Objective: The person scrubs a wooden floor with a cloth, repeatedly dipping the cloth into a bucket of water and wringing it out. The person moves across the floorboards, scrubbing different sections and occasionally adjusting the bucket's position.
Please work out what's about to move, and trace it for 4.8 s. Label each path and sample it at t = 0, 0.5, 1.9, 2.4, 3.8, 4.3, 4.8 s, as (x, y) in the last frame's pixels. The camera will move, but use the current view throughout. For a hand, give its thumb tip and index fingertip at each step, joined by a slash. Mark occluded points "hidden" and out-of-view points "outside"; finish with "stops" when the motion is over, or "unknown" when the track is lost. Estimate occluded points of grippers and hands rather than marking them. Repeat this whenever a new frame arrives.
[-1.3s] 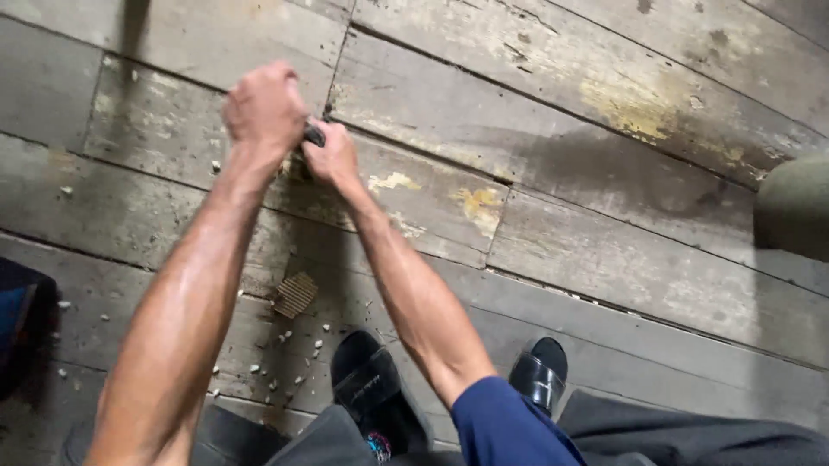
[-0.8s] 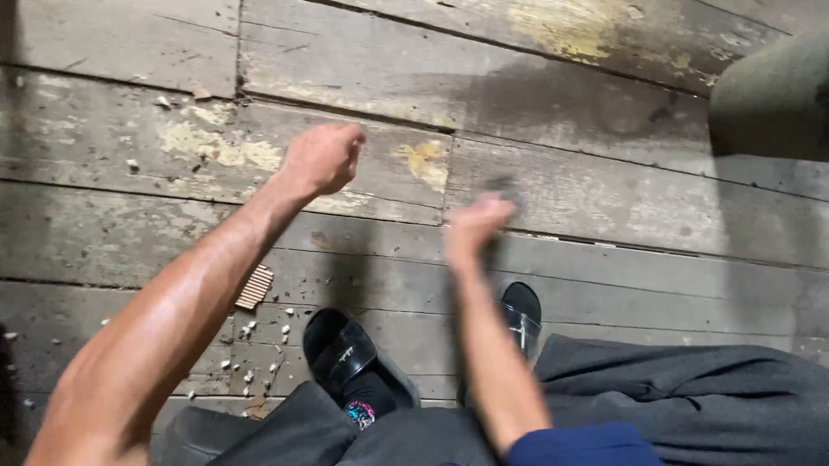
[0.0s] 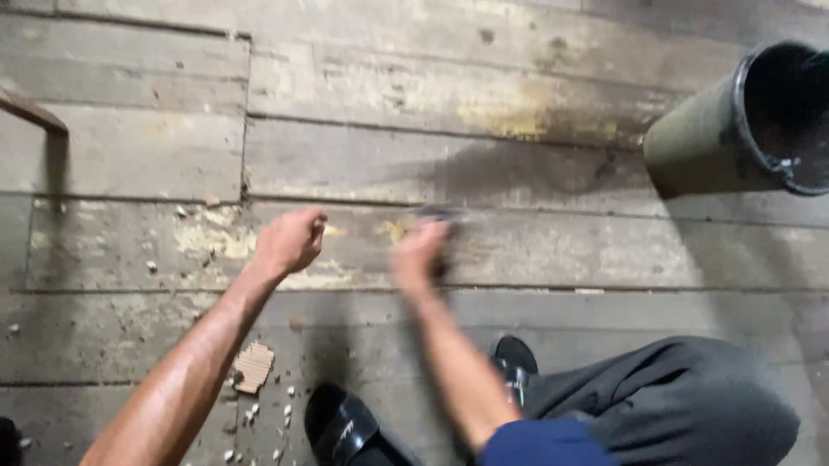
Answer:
dark grey cloth: (438, 227) (480, 174) (246, 156) (532, 113) (215, 126) (409, 130) (241, 87)
left hand: (321, 229)/(324, 220) (284, 193)/(292, 185) (193, 116)/(204, 101) (327, 114)/(333, 114) (262, 166)/(249, 152) (271, 184)/(268, 173) (254, 167)/(251, 156)
right hand: (415, 235)/(421, 229) (467, 193)/(479, 181) (256, 170)/(226, 158) (542, 122)/(531, 99) (235, 147)/(205, 128) (384, 158)/(378, 128) (273, 106)/(246, 65)

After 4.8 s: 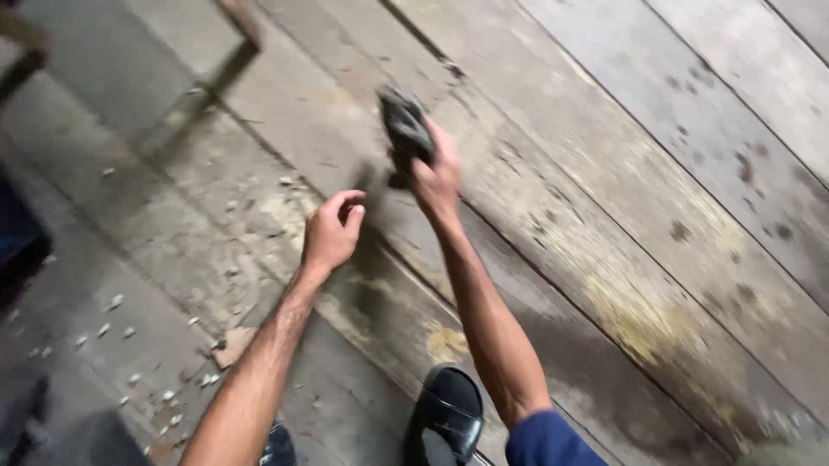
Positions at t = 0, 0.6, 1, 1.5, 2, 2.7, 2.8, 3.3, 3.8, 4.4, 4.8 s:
dark grey cloth: (404, 131) (580, 268) (502, 168) (697, 310) (587, 179) (451, 96) (383, 81) (628, 256) (437, 127) (435, 159) (561, 169)
left hand: (357, 208)/(363, 195) (487, 244)/(497, 231) (409, 195)/(412, 181) (550, 220)/(553, 213) (502, 103)/(495, 103) (425, 17)/(430, 26) (431, 10)/(438, 17) (424, 129)/(428, 126) (394, 103)/(402, 94) (404, 130)/(409, 130) (409, 105)/(416, 103)
right hand: (417, 163)/(423, 117) (543, 254)/(549, 256) (498, 183)/(517, 163) (672, 295)/(684, 302) (591, 174)/(603, 155) (417, 102)/(430, 89) (376, 87)/(386, 79) (600, 250)/(607, 253) (451, 129)/(473, 117) (407, 169)/(418, 154) (575, 166)/(607, 169)

